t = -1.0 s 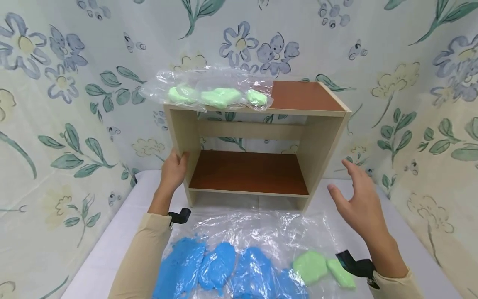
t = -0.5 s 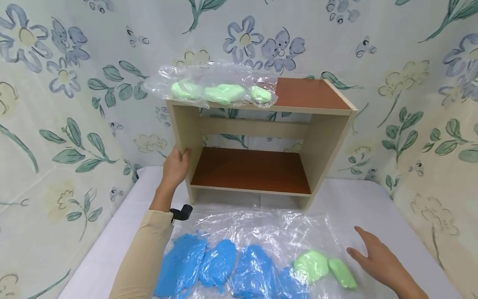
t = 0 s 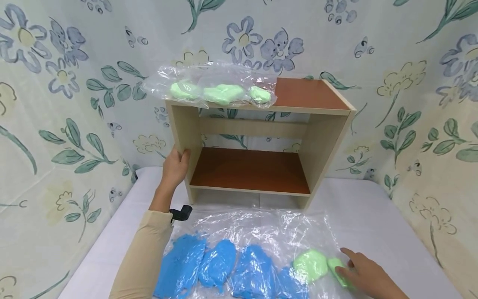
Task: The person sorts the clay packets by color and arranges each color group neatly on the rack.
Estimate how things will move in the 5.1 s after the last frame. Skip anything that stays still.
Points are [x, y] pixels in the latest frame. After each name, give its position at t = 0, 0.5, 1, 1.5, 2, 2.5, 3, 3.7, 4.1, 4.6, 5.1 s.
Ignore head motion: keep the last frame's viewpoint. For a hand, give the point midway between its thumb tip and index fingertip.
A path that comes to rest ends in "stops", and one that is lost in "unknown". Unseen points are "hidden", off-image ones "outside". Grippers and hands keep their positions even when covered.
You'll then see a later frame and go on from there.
small green clay packet: [338, 271] [337, 269] [339, 269] [335, 260] [334, 247] [326, 233] [314, 222] [304, 203] [292, 190] [278, 170] [287, 128]
right hand: [342, 260] [336, 258] [335, 257] [331, 255] [329, 244] [320, 230] [308, 218] [300, 202] [288, 192] [274, 169] [282, 127]

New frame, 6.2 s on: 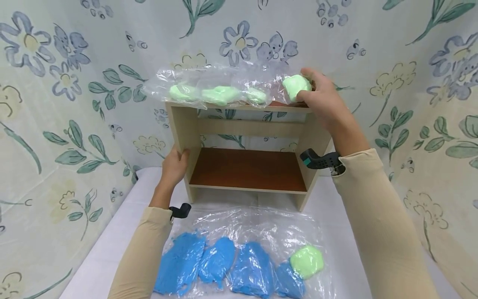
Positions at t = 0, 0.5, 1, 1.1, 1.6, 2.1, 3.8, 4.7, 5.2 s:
small green clay packet: [297, 86] [290, 97] [290, 98] [288, 97] [283, 97] stops
large green clay packet: [306, 262] [306, 262] [306, 262] [306, 262] [306, 262] [306, 262] hidden [304, 253] [314, 254]
right hand: [302, 80] [299, 81] [294, 99] [292, 99] [288, 101] [293, 98] unknown

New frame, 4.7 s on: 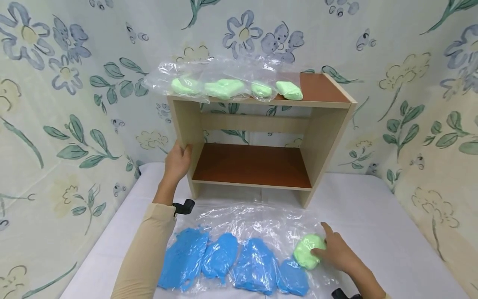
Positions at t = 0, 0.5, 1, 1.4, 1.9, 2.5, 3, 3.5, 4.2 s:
large green clay packet: [308, 251] [318, 252] [314, 254] [312, 239] [307, 221] [289, 197] [284, 178] [298, 149] [313, 108]
right hand: [320, 239] [324, 239] [316, 240] [313, 229] [308, 213] [292, 188] [289, 166] [309, 132] [329, 94]

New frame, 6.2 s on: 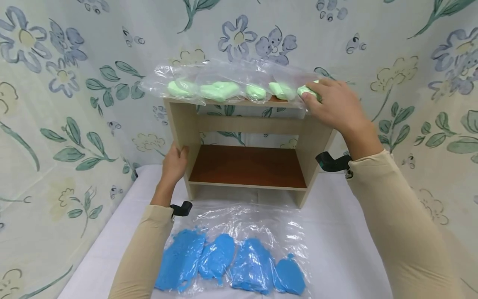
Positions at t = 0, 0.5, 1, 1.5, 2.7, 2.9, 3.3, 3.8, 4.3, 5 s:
small blue clay packet: [289, 276] [289, 276] [289, 276] [289, 276] [288, 275] [286, 271] [296, 266] [297, 264] [296, 254] [285, 213]
right hand: [311, 87] [305, 83] [314, 89] [329, 113] [299, 255] [302, 254] [307, 251] [299, 254] [294, 244] [286, 202]

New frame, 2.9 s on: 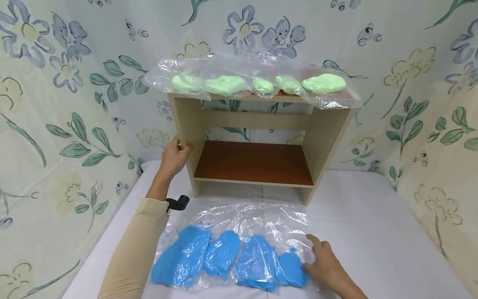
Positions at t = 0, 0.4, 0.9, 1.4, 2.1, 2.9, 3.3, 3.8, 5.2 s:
small blue clay packet: [292, 269] [302, 265] [304, 262] [302, 253] [292, 212] [246, 173] [234, 162] [217, 173] [221, 166]
right hand: [308, 252] [314, 249] [305, 252] [300, 243] [293, 200] [259, 159] [248, 156] [230, 161] [203, 170]

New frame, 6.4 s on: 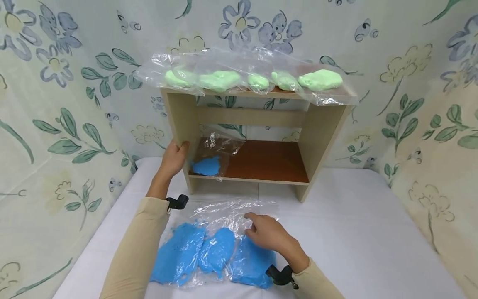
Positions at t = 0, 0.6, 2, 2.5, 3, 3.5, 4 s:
large blue clay packet: [252, 262] [252, 260] [267, 243] [278, 239] [281, 231] [276, 219] [269, 201]
right hand: [248, 225] [265, 247] [273, 229] [281, 227] [285, 221] [282, 210] [277, 191]

